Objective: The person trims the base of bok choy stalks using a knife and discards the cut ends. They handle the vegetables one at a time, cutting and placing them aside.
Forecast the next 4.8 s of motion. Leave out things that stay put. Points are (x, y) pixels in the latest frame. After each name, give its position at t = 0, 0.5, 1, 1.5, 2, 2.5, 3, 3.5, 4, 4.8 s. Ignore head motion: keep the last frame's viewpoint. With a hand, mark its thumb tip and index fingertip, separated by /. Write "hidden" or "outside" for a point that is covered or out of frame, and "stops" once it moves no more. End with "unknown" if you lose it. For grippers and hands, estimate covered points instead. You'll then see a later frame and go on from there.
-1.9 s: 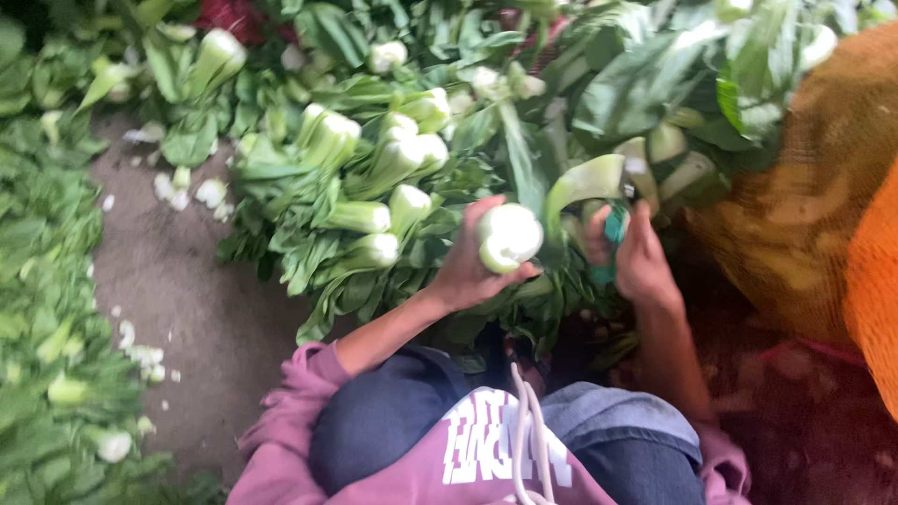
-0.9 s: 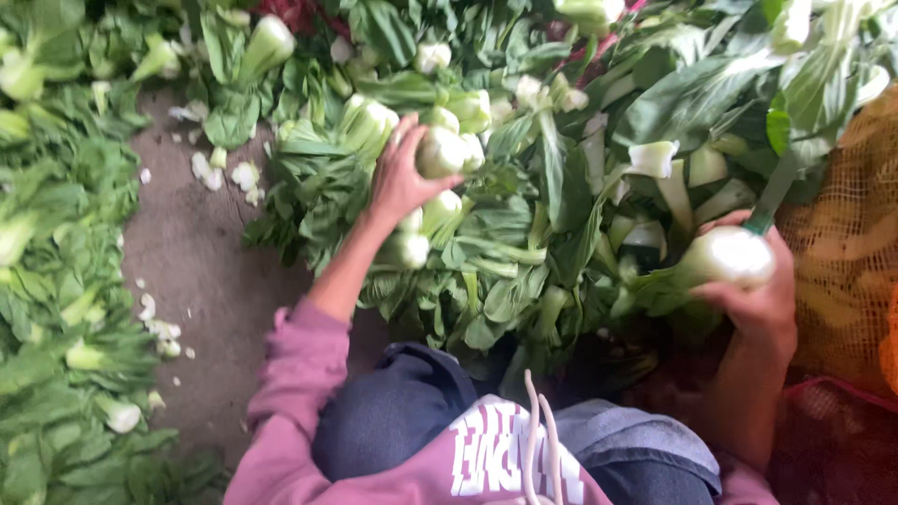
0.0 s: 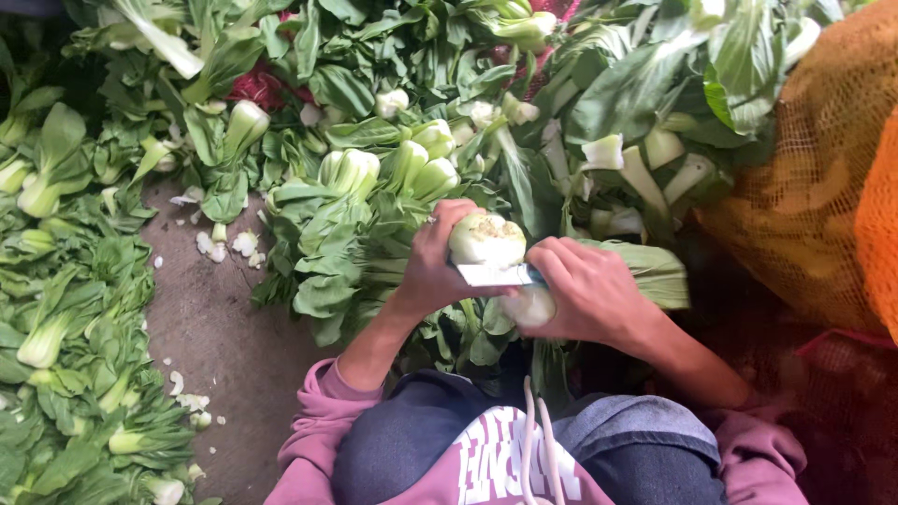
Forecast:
knife with teal handle: (512, 275) (540, 270) (635, 201) (728, 192) (517, 163) (499, 221) (532, 224) (510, 274) (489, 297) (593, 237)
large bok choy: (530, 303) (558, 301) (615, 279) (684, 263) (494, 203) (313, 346) hidden hidden hidden hidden
large bok choy: (487, 241) (500, 257) (549, 241) (638, 220) (452, 162) (276, 351) hidden hidden hidden hidden
small bok choy: (375, 247) (375, 247) (375, 247) (375, 247) (375, 247) (375, 247) (375, 247) (399, 251) (470, 278) (566, 270)
left hand: (517, 291)/(477, 211) (523, 310)/(499, 226) (536, 266)/(545, 198) (412, 283)/(391, 231) (503, 274)/(446, 171) (254, 339)/(283, 318) (238, 229)/(155, 167) (415, 283)/(388, 230) (494, 299)/(463, 257) (420, 318)/(392, 272)
right hand: (526, 313)/(536, 261) (554, 314)/(569, 259) (645, 307)/(602, 230) (752, 277)/(678, 183) (507, 227)/(513, 166) (496, 181)/(485, 186) (530, 226)/(518, 228) (501, 281)/(502, 275) (528, 266)/(536, 274) (540, 300)/(552, 255)

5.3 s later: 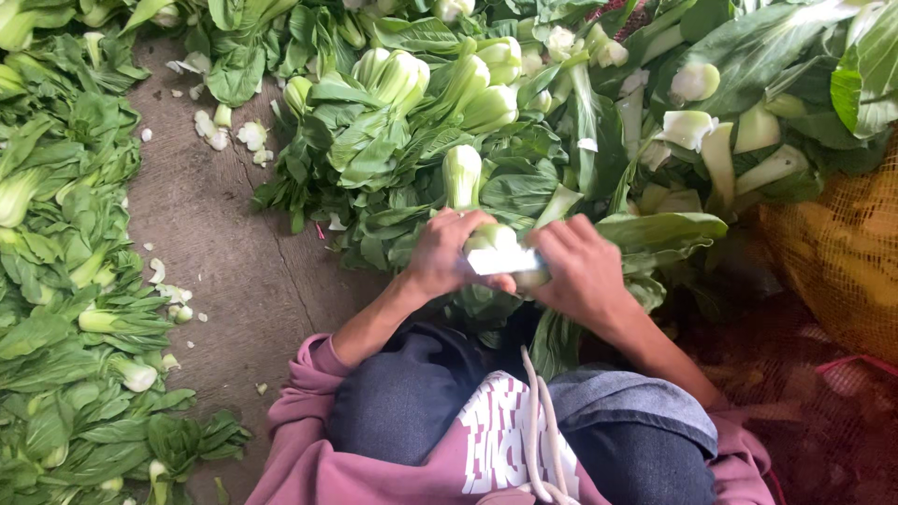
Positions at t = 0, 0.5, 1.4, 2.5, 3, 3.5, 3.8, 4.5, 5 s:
knife with teal handle: (516, 261) (681, 176) (558, 238) hidden (590, 126) (585, 191) (590, 223) (590, 238) (610, 216)
small bok choy: (530, 276) (651, 232) (564, 270) (596, 198) (409, 145) hidden hidden hidden hidden
small bok choy: (491, 244) (586, 225) hidden (559, 175) (391, 129) hidden hidden hidden hidden
pale green bok choy: (462, 174) (462, 174) (472, 201) (525, 195) (370, 153) hidden hidden hidden hidden
left hand: (514, 295)/(496, 227) (499, 205)/(509, 198) (490, 241)/(459, 172) (547, 249)/(552, 175) (401, 169)/(413, 151) outside (711, 395)/(750, 368) (793, 468)/(866, 439) (497, 83)/(452, 52)
right hand: (520, 261)/(541, 230) (653, 251)/(635, 186) (550, 289)/(563, 223) (558, 213)/(595, 164) (596, 111)/(565, 111) (575, 198)/(560, 191) (586, 220)/(576, 205) (589, 240)/(574, 227) (601, 229)/(586, 223)

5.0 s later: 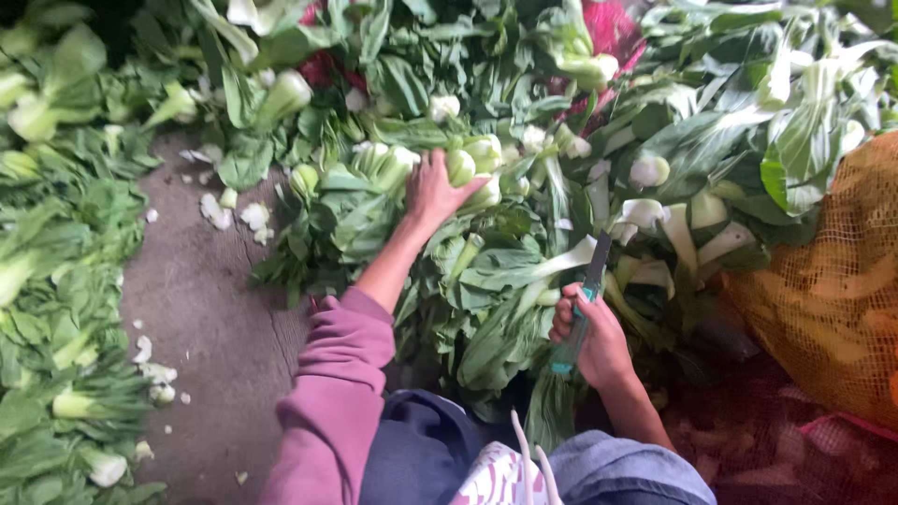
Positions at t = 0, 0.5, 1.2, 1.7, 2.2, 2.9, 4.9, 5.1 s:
knife with teal handle: (589, 288) (552, 283) (617, 284) (710, 257) (610, 299) (541, 302) (619, 302) (642, 310)
slender bok choy: (460, 166) (474, 247) (506, 270) (661, 274) (593, 317) (546, 311) (606, 320) (619, 343)
plump bok choy: (481, 192) (481, 192) (481, 192) (481, 192) (479, 225) (523, 292) hidden hidden
thick bok choy: (394, 166) (394, 166) (394, 166) (394, 166) (394, 166) (394, 166) (394, 166) (414, 177)
left hand: (483, 175)/(443, 150) (484, 279)/(486, 232) (498, 293)/(525, 270) (506, 251)/(503, 231) (490, 256)/(471, 204) (528, 330)/(504, 260) (394, 182)/(374, 154) (441, 204)/(398, 160)
right hand: (582, 299)/(569, 294) (578, 288)/(570, 290) (601, 266)/(596, 272) (665, 287)/(660, 254) (563, 329)/(586, 299) (543, 310)/(562, 289) (586, 330)/(593, 307) (600, 349)/(609, 327)

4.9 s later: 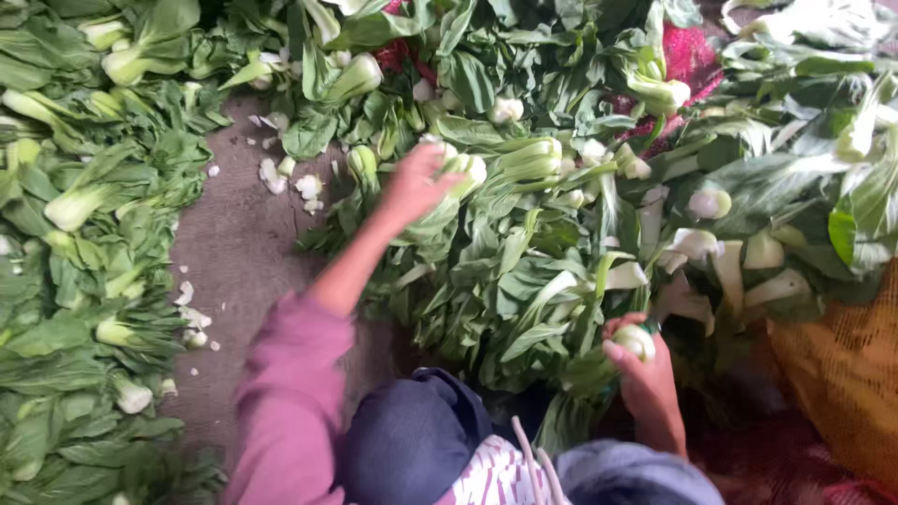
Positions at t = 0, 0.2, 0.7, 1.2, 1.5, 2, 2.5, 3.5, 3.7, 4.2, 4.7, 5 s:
knife with teal handle: (648, 328) (670, 341) (644, 313) (553, 307) (556, 309) (618, 253) (649, 265) (718, 243) (671, 274) (566, 279) (685, 277) (812, 272)
slender bok choy: (631, 344) (641, 368) (633, 336) (576, 331) (578, 333) (618, 285) (630, 294) (685, 288) (650, 296) (580, 308) (664, 293) (767, 305)
leafy bok choy: (533, 157) (533, 157) (533, 157) (533, 157) (533, 157) (533, 157) (533, 157) (516, 124) (517, 169) (556, 246) (543, 252) (503, 200)
thick bok choy: (460, 174) (465, 174) (492, 231) (535, 272) (545, 277) (555, 303) (585, 285) (644, 276) (601, 272) (618, 275) (635, 277) (714, 282)
left hand: (447, 177)/(431, 147) (484, 204)/(451, 156) (511, 274)/(479, 194) (550, 311)/(534, 241) (556, 321)/(535, 245) (562, 342)/(545, 271) (513, 235)/(521, 248) (517, 142)/(518, 116) (531, 196)/(537, 157) (567, 292)/(547, 223) (529, 288)/(534, 216) (530, 229)/(503, 176)
right hand: (610, 350)/(621, 329) (621, 371)/(633, 351) (606, 345)/(631, 318) (563, 336)/(583, 304) (563, 336)/(585, 306) (596, 302)/(620, 273) (602, 311)/(612, 271) (665, 307)/(658, 258) (608, 310)/(640, 269) (567, 311)/(593, 280) (628, 300)/(669, 270) (711, 305)/(753, 279)

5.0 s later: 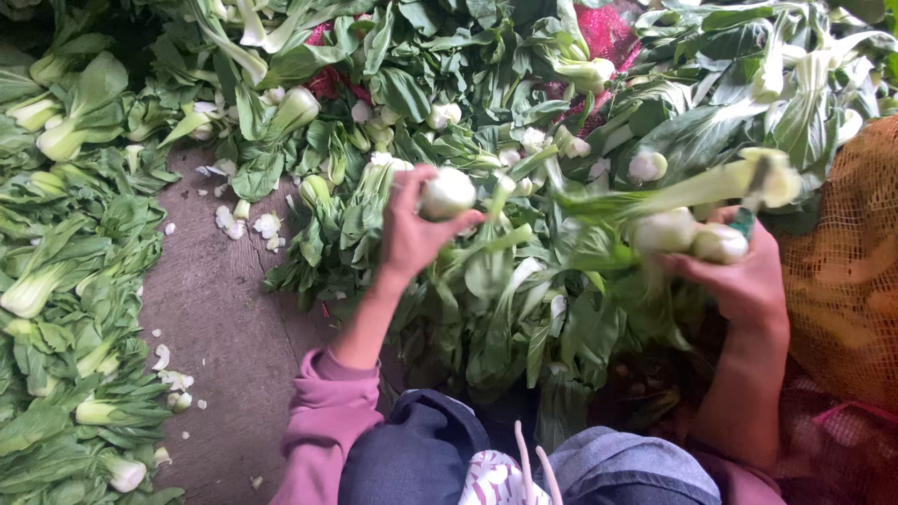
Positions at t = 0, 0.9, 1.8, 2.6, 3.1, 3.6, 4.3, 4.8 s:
knife with teal handle: (751, 203) hidden (689, 230) (503, 269) (538, 219) (533, 232) (525, 254) (507, 281)
slender bok choy: (718, 244) hidden (657, 270) (536, 290) (565, 246) (654, 224) (540, 278) (533, 297)
leafy bok choy: (446, 194) (386, 180) hidden hidden hidden hidden hidden hidden
thick bok choy: (664, 231) (387, 156) hidden hidden hidden hidden hidden hidden
round-based bok choy: hidden hidden hidden (472, 244) (485, 267) (610, 222) (496, 257) (528, 252)
green bok choy: (314, 192) (314, 192) (314, 192) (314, 192) (314, 192) (314, 192) (424, 237) (476, 252)
left hand: (479, 217)/(443, 171) (331, 204)/(360, 183) unknown
right hand: (667, 255)/(702, 222) (566, 155)/(572, 146) (656, 258)/(653, 249) (530, 301)/(532, 260) (561, 259)/(573, 232) (632, 239)/(617, 200) (521, 287)/(522, 236) (530, 298)/(513, 259)

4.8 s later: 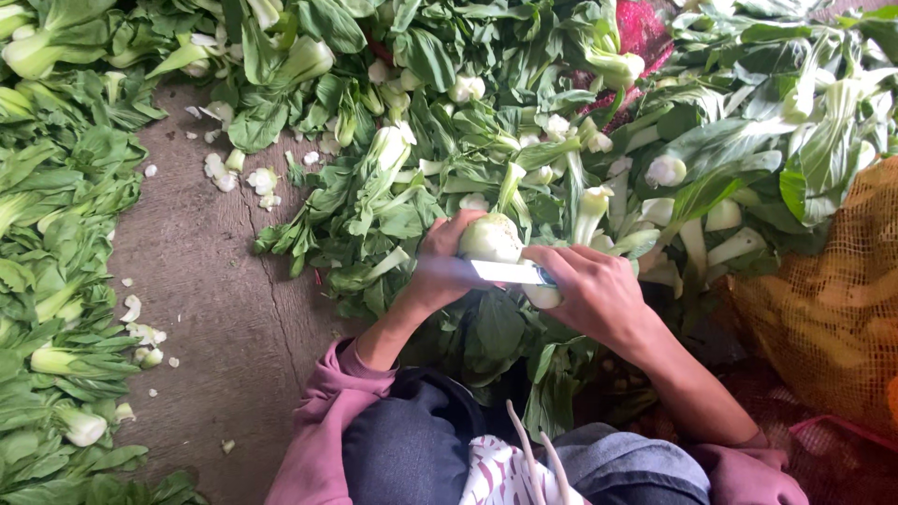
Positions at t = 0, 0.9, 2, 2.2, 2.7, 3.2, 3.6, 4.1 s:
knife with teal handle: (519, 274) hidden hidden hidden hidden (584, 232) (622, 259) (525, 275)
slender bok choy: (543, 292) (665, 249) hidden hidden (607, 235) (575, 270) (603, 299) (546, 297)
round-based bok choy: (543, 248) (594, 246) (597, 219) (603, 185) (377, 250) hidden hidden hidden
green bok choy: (491, 241) (613, 236) (637, 247) (640, 214) (352, 242) hidden hidden hidden
white-stemmed bok choy: (390, 147) (390, 147) (390, 147) (390, 147) (390, 147) (390, 147) (390, 125) (488, 239)
left hand: (511, 293)/(490, 222) (465, 222)/(448, 204) (474, 235)/(448, 200) (499, 240)/(466, 170) (397, 221)/(424, 197) (320, 80)/(255, 48) (410, 150)/(372, 113) (506, 286)/(480, 210)
right hand: (539, 293)/(529, 253) (628, 274)/(634, 217) (635, 244)/(605, 213) (636, 230)/(611, 200) (607, 225)/(589, 217) (570, 269)/(563, 254) (579, 311)/(586, 282) (528, 304)/(549, 274)

